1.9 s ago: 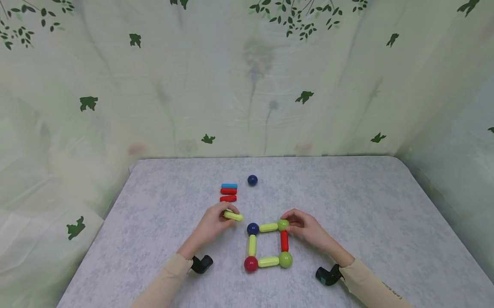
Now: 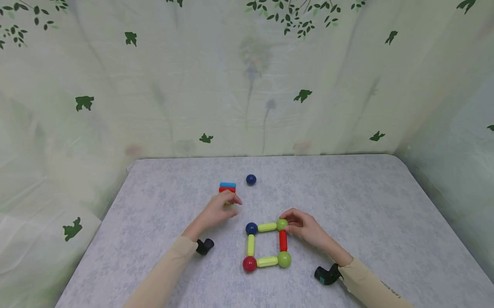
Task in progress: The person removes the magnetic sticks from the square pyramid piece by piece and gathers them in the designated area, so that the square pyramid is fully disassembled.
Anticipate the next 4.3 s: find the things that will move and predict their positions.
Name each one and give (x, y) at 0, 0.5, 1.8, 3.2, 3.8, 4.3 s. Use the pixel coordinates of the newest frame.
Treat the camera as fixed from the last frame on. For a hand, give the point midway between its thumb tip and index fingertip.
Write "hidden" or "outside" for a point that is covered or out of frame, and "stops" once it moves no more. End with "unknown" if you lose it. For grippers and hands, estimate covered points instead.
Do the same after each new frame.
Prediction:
dark blue magnetic ball: (252, 228) (251, 228) (248, 224) (258, 194) (265, 185) (266, 183)
left hand: (233, 209) (244, 229) (245, 228) (255, 193) (260, 185) (261, 181)

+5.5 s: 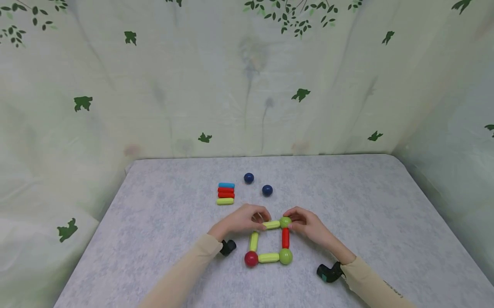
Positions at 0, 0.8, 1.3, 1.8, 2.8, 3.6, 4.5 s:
yellow-green magnetic stick: (271, 225) (270, 224) (264, 217) (247, 212) (224, 209) stops
left hand: (261, 225) (266, 226) (260, 217) (242, 213) (218, 209) (217, 206) (248, 239)

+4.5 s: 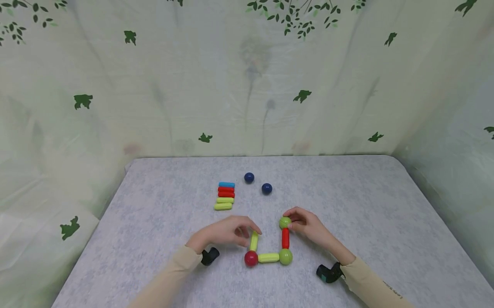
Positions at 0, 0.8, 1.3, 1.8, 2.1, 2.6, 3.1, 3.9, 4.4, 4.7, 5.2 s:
yellow-green magnetic stick: (254, 240) (249, 240) (248, 229) (247, 221) (238, 217) (224, 212) stops
left hand: (248, 239) (247, 247) (249, 233) (244, 224) (234, 218) (221, 213) (219, 212) (243, 251) (249, 261) (250, 260) (252, 257)

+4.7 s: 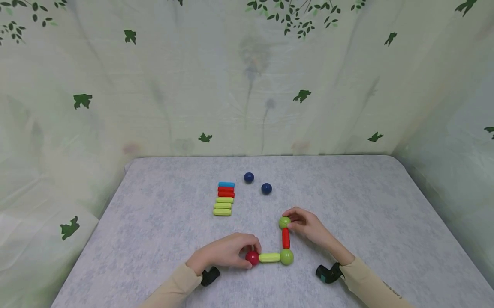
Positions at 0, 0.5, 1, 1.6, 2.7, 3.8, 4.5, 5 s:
red magnetic ball: (252, 258) (252, 253) (250, 231) (251, 199) (256, 188) stops
left hand: (250, 260) (252, 257) (248, 234) (249, 200) (249, 186) (267, 260) stops

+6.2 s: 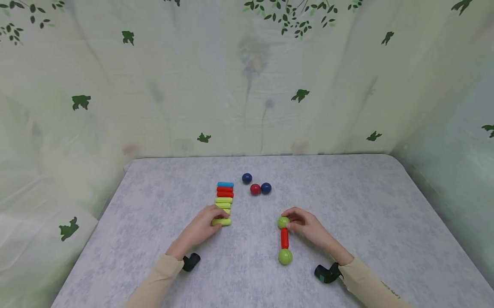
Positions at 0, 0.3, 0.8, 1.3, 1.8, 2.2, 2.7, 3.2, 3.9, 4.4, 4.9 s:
green magnetic ball: (286, 257) (286, 257) (286, 257) (280, 256) (263, 244) (257, 235) (257, 234) (255, 229) (259, 204) (262, 197) (263, 196)
red magnetic stick: (285, 239) (285, 239) (285, 239) (282, 238) (275, 232) stops
left hand: (218, 222) (216, 220) (218, 218) (234, 226) (242, 232) (251, 236) (254, 236) (254, 231) (256, 204) (258, 196) (256, 208)

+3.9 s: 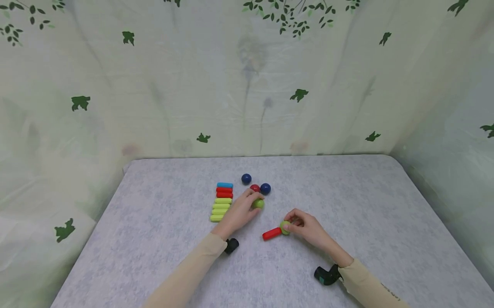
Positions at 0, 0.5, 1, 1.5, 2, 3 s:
red magnetic stick: (272, 234) (272, 233) (273, 230) (273, 229) (273, 233) (231, 224)
left hand: (255, 204) (257, 196) (256, 208) (266, 230) (266, 232) (223, 224)

